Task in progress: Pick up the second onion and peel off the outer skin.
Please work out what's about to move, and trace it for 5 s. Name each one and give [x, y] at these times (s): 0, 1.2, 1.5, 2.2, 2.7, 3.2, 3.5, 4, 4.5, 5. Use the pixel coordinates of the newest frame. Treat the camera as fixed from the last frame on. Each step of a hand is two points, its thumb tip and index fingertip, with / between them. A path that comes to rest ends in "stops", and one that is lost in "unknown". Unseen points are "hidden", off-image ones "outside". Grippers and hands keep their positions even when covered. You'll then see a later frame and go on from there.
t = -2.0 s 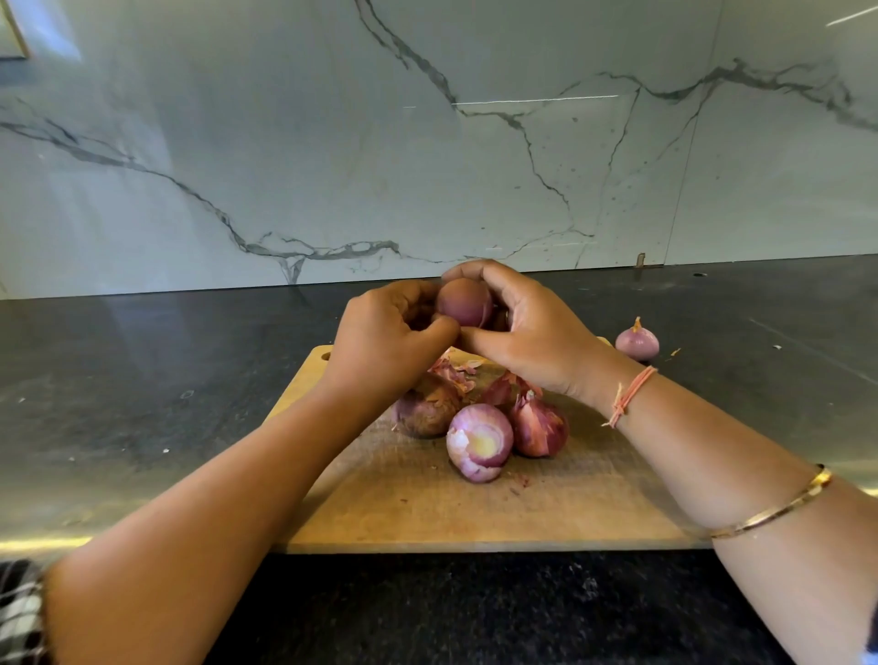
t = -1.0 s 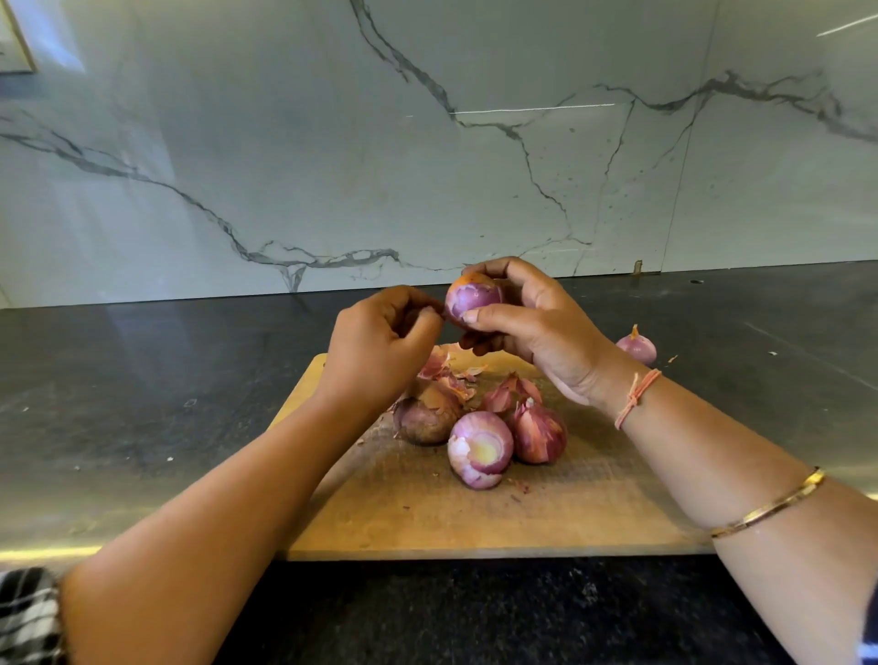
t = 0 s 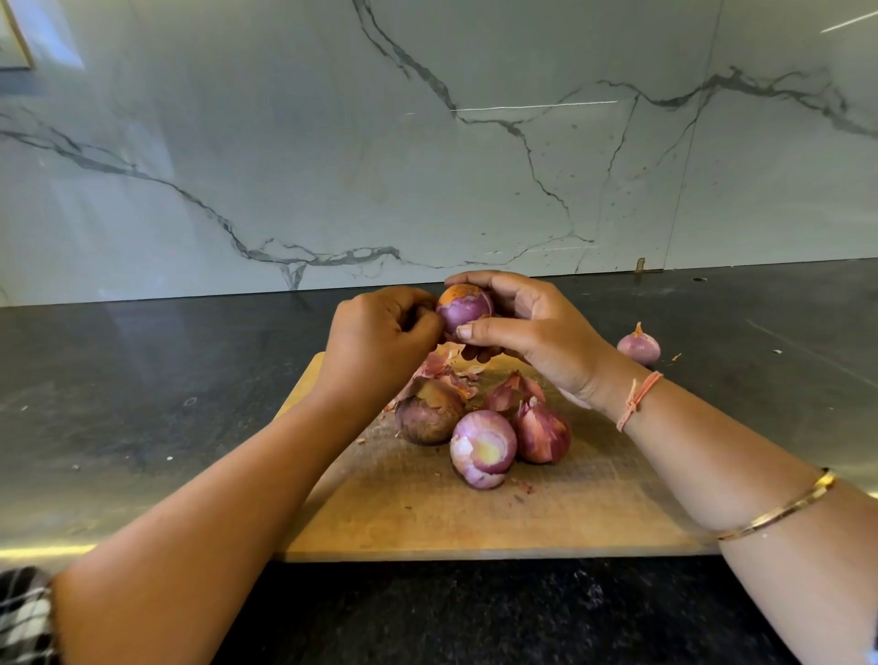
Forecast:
left hand: [424, 310]/[446, 314] [440, 321]/[447, 336] [438, 319]/[433, 347] [440, 307]/[460, 293] [449, 315]/[455, 319] [428, 301]/[446, 308] [445, 305]/[462, 292] [442, 312]/[441, 333] [430, 299]/[441, 322] [446, 315]/[464, 317]
right hand: [457, 334]/[443, 289] [445, 340]/[435, 285] [446, 342]/[436, 286] [450, 332]/[460, 281] [448, 346]/[456, 296] [453, 341]/[453, 284] [463, 328]/[448, 268] [444, 342]/[434, 286] [457, 332]/[467, 272] [445, 348]/[439, 289]

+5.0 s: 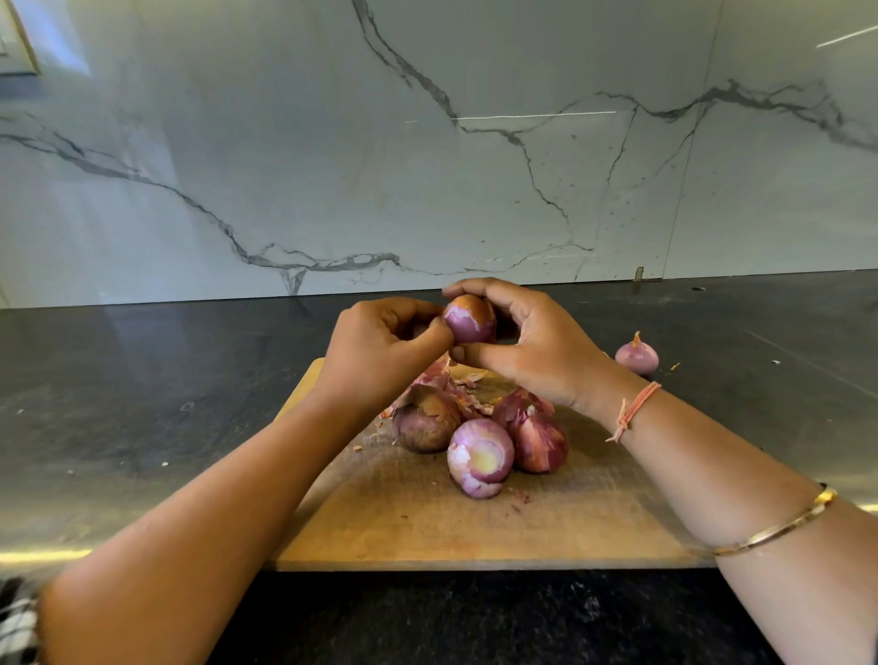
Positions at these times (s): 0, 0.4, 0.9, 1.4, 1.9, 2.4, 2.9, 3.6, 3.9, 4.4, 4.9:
small red onion: [469, 319] [467, 324] [475, 309] [467, 326] [472, 323] [466, 331] [473, 323] [470, 316] [471, 311] [483, 305] [472, 317]
left hand: [445, 322]/[463, 325] [444, 327]/[457, 320] [449, 306]/[457, 331] [443, 322]/[458, 312] [444, 318]/[459, 304] [433, 320]/[451, 310] [452, 323]/[463, 296] [436, 322]/[454, 300] [425, 313]/[451, 294] [423, 312]/[452, 301] [451, 318]/[462, 311]
right hand: [444, 356]/[438, 297] [444, 362]/[437, 302] [445, 340]/[452, 288] [442, 358]/[452, 307] [447, 357]/[456, 308] [442, 363]/[451, 316] [444, 353]/[460, 304] [441, 345]/[464, 301] [457, 326]/[461, 294] [482, 290]/[481, 301] [459, 315]/[474, 306]

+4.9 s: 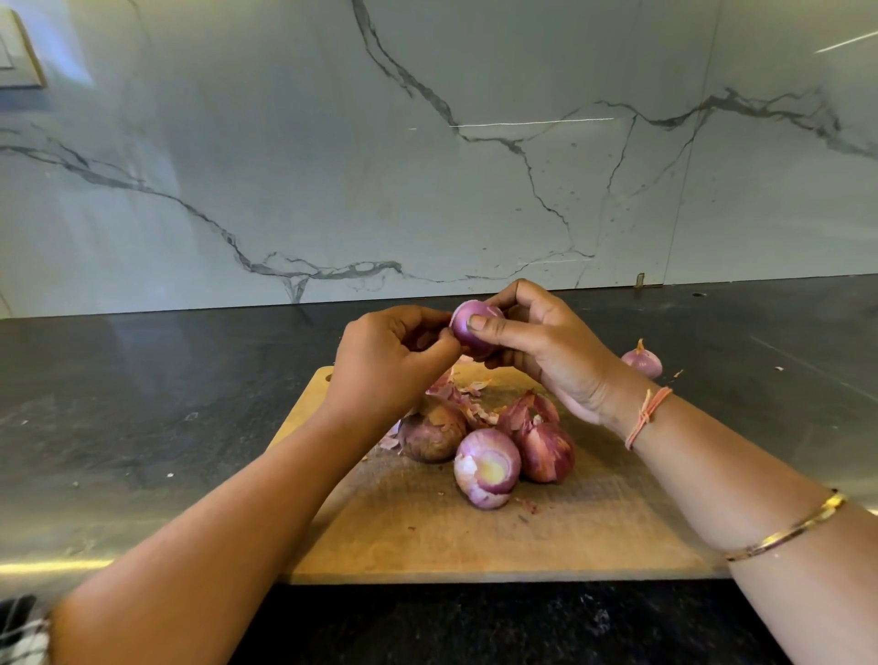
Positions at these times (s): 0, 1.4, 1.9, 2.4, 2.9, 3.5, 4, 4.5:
small red onion: [476, 326] [489, 341] [494, 328] [487, 320] [478, 325] [479, 317] [474, 324] [494, 331]
left hand: [455, 328]/[466, 320] [422, 319]/[429, 333] [422, 326]/[425, 350] [466, 324]/[465, 302] [462, 331]/[467, 309] [440, 325]/[464, 302] [449, 324]/[456, 320] [433, 318]/[441, 324]
right hand: [463, 325]/[478, 315] [495, 323]/[469, 337] [507, 309]/[470, 315] [491, 306]/[469, 299] [479, 317]/[457, 306] [483, 304]/[460, 293] [475, 312]/[454, 303] [504, 312]/[460, 314]

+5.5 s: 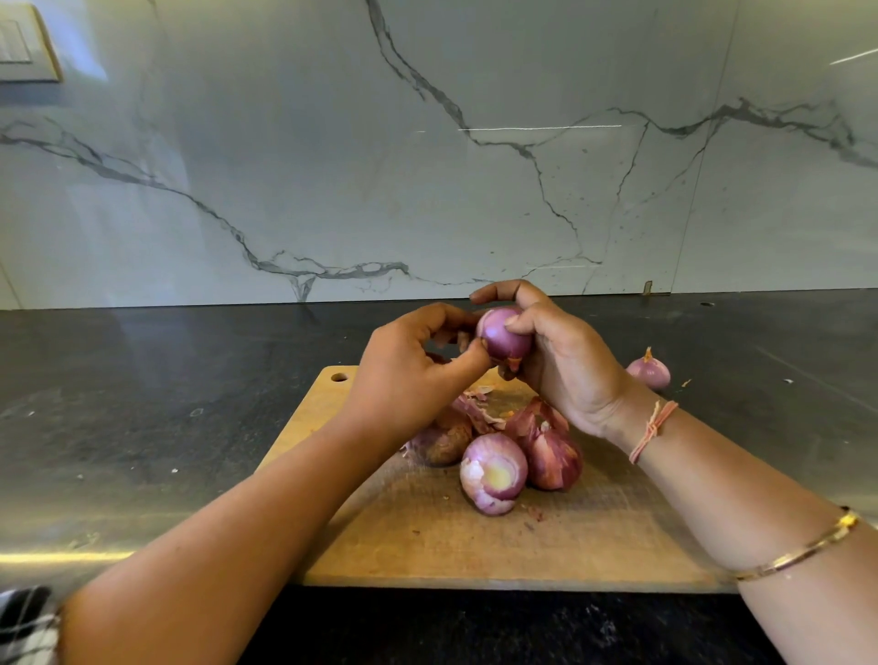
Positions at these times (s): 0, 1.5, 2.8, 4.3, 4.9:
small red onion: [505, 336] [509, 321] [505, 314] [481, 327] [482, 329]
left hand: [487, 342]/[489, 323] [447, 323]/[462, 329] [455, 324]/[461, 343] [454, 331]/[470, 303] [441, 329]/[466, 302]
right hand: [506, 330]/[472, 305] [504, 314]/[479, 312] [496, 305]/[483, 293] [459, 349]/[454, 300] [464, 349]/[459, 306]

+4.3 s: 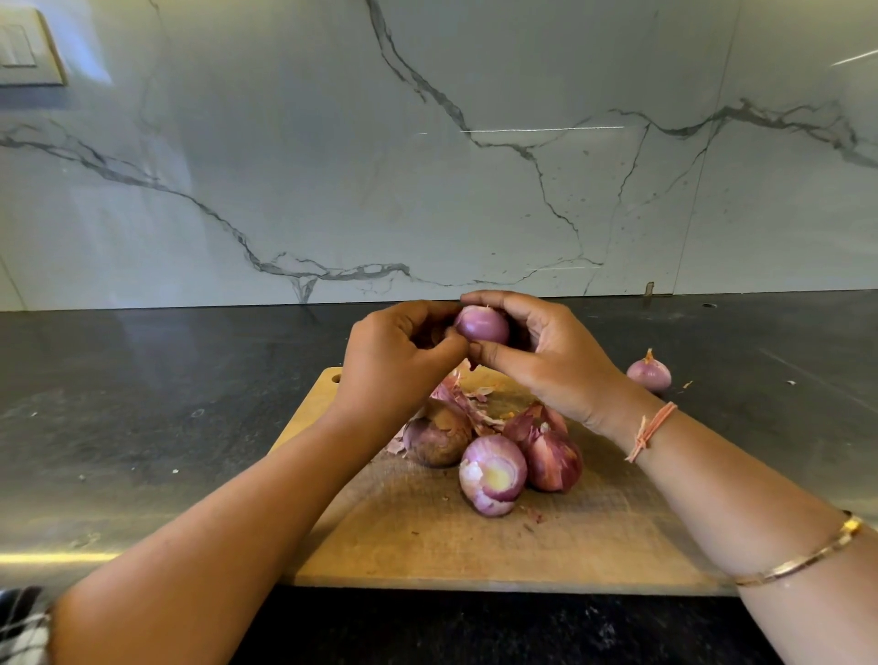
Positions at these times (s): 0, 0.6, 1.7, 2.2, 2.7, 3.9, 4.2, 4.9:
small red onion: [481, 328] [482, 330] [487, 327] [501, 339] [490, 334] [489, 338] [490, 333] [501, 328]
left hand: [454, 332]/[470, 304] [441, 330]/[466, 303] [470, 333]/[469, 326] [438, 319]/[447, 317] [476, 335]/[479, 319] [449, 317]/[457, 326] [454, 314]/[465, 323] [460, 340]/[465, 312]
right hand: [459, 350]/[454, 301] [463, 350]/[459, 307] [481, 326]/[466, 317] [502, 327]/[473, 335] [489, 334]/[463, 318] [481, 321]/[473, 305] [465, 339]/[459, 305] [483, 314]/[474, 318]

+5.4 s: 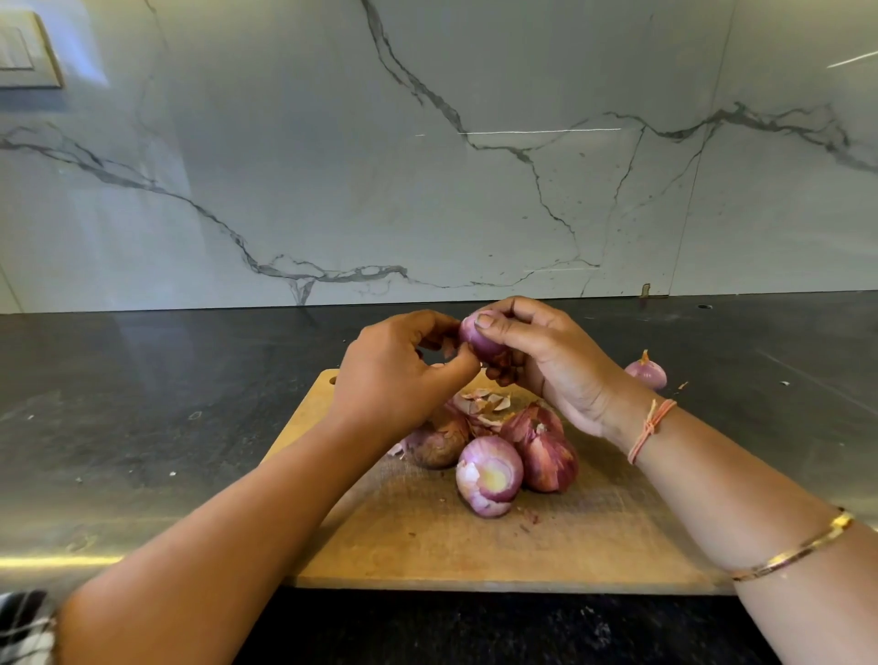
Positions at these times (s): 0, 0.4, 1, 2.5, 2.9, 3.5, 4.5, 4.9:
small red onion: [486, 335] [486, 338] [488, 338] [484, 327] [473, 328] [471, 327] [484, 327] [487, 315]
left hand: [476, 344]/[471, 329] [457, 331]/[456, 336] [446, 325]/[445, 340] [453, 326]/[435, 308] [442, 320]/[412, 304] [436, 308]/[404, 288] [445, 319]/[413, 299] [441, 320]/[411, 306]
right hand: [473, 324]/[471, 324] [471, 323]/[461, 328] [485, 307]/[487, 323] [480, 309]/[469, 302] [456, 340]/[459, 288] [460, 337]/[451, 301] [491, 293]/[458, 324] [460, 332]/[465, 304]

